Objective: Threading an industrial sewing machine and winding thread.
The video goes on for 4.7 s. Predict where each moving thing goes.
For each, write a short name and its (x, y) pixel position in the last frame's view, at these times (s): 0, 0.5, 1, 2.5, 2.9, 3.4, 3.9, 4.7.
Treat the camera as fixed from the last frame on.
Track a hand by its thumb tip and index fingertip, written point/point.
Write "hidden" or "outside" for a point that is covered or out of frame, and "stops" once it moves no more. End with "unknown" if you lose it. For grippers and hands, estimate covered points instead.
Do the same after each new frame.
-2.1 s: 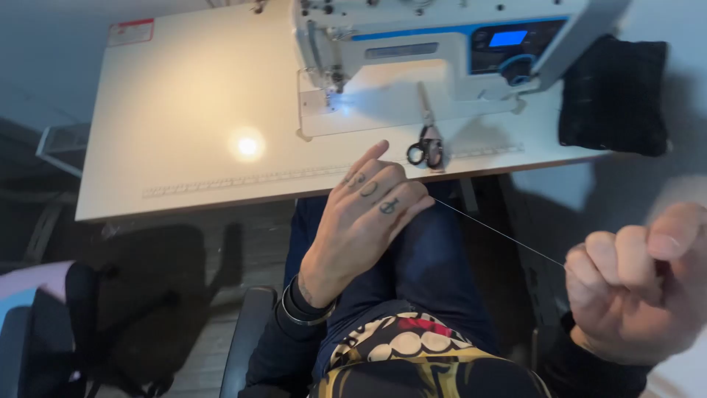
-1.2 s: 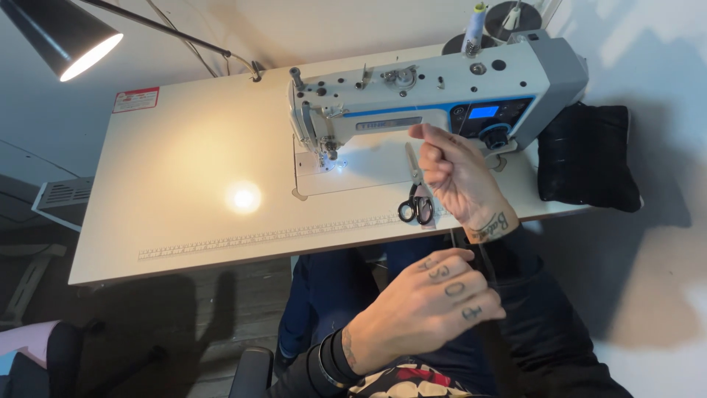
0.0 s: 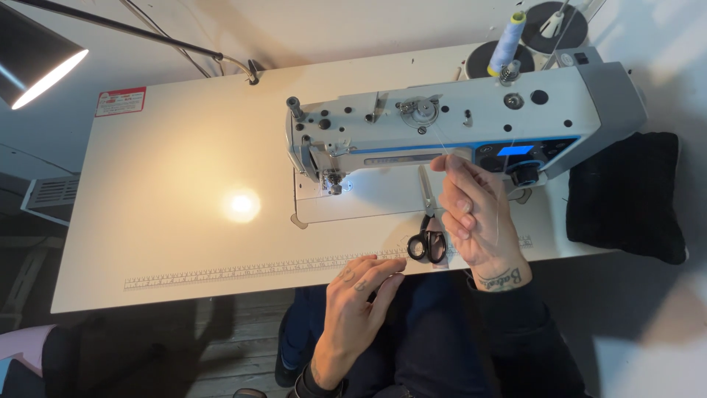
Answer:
thin white sewing thread: (497, 216) (494, 215) (480, 214) (471, 257) (471, 255) (476, 271) (475, 274) (476, 277)
left hand: (400, 275)/(399, 263) (419, 240)/(418, 215) (431, 249)/(427, 222) (540, 350)/(528, 332) (520, 358)/(538, 347) (548, 362)/(531, 346) (544, 367)/(530, 349) (544, 368)/(531, 350)
right hand: (456, 159)/(436, 167) (452, 176)/(432, 184) (450, 177)/(432, 182) (445, 171)/(432, 168) stops

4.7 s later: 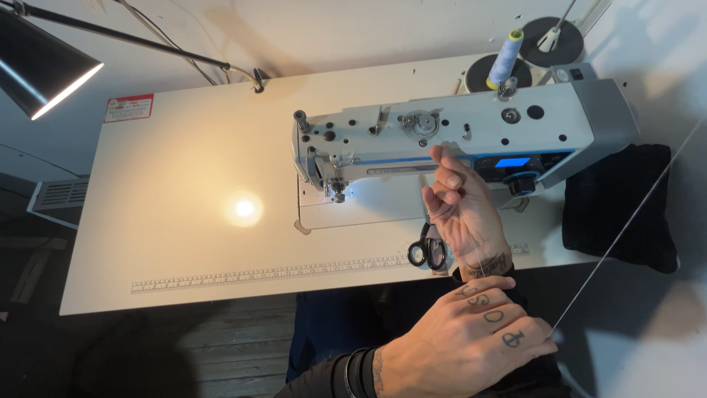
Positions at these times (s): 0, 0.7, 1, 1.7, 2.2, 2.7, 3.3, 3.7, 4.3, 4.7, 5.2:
left hand: (547, 356)/(535, 337) (553, 359)/(537, 338) (554, 359)/(539, 339) (554, 358)/(540, 338) (557, 359)/(535, 343) (555, 356)/(539, 338) (554, 362)/(537, 342) (553, 365)/(534, 342) stops
right hand: (453, 156)/(437, 153) (454, 156)/(437, 151) (453, 156)/(437, 152) (457, 152)/(438, 150) (456, 155)/(440, 153) (456, 154)/(440, 152) (457, 152)/(439, 152) (456, 153)/(439, 152) (457, 152)/(441, 150) (450, 157)/(441, 153) (477, 165)/(468, 148)

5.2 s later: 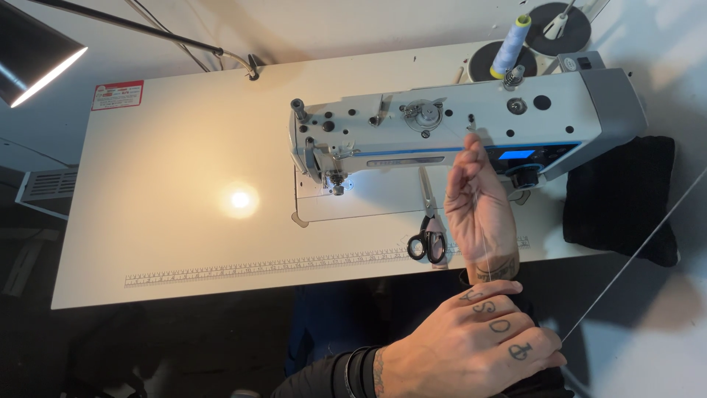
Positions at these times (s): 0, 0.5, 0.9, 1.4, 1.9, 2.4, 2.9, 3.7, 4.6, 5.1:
left hand: (556, 365)/(540, 344) (559, 366)/(543, 347) (558, 374)/(539, 357) (553, 381)/(538, 362) (556, 380)/(546, 361) (552, 377)/(547, 362) (550, 377)/(545, 361) (558, 377)/(545, 361) (557, 384)/(543, 367) (554, 382)/(544, 367)
right hand: (480, 156)/(471, 138) (505, 151)/(508, 125) (509, 138)/(508, 111) (519, 127)/(509, 99) (530, 122)/(511, 109) (532, 121)/(511, 102) stops

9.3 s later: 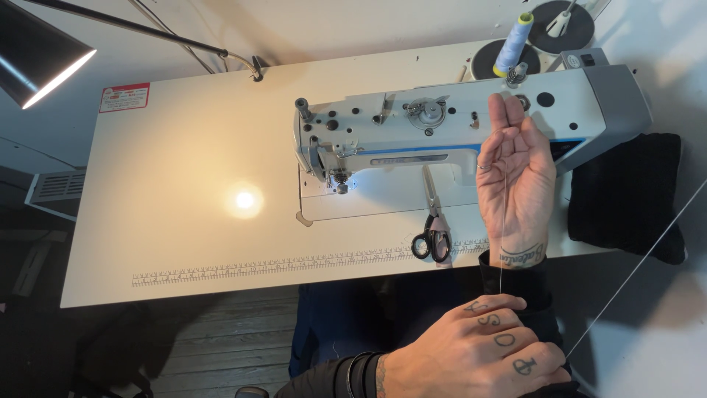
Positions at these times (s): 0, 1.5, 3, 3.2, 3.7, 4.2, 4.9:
thin white sewing thread: (500, 274) (478, 262) (477, 269) (477, 270) (472, 276) (457, 279) (463, 281)
left hand: (557, 381)/(544, 363) (531, 357)/(511, 339) (531, 367)/(512, 348) (533, 367)/(513, 349) (529, 366)/(507, 350) stops
right hand: (533, 121)/(515, 98) (468, 113)/(456, 110) (447, 119)/(455, 118) (443, 122)/(450, 122) (446, 141)/(447, 149) (452, 155)/(440, 167) (463, 190)/(451, 200)

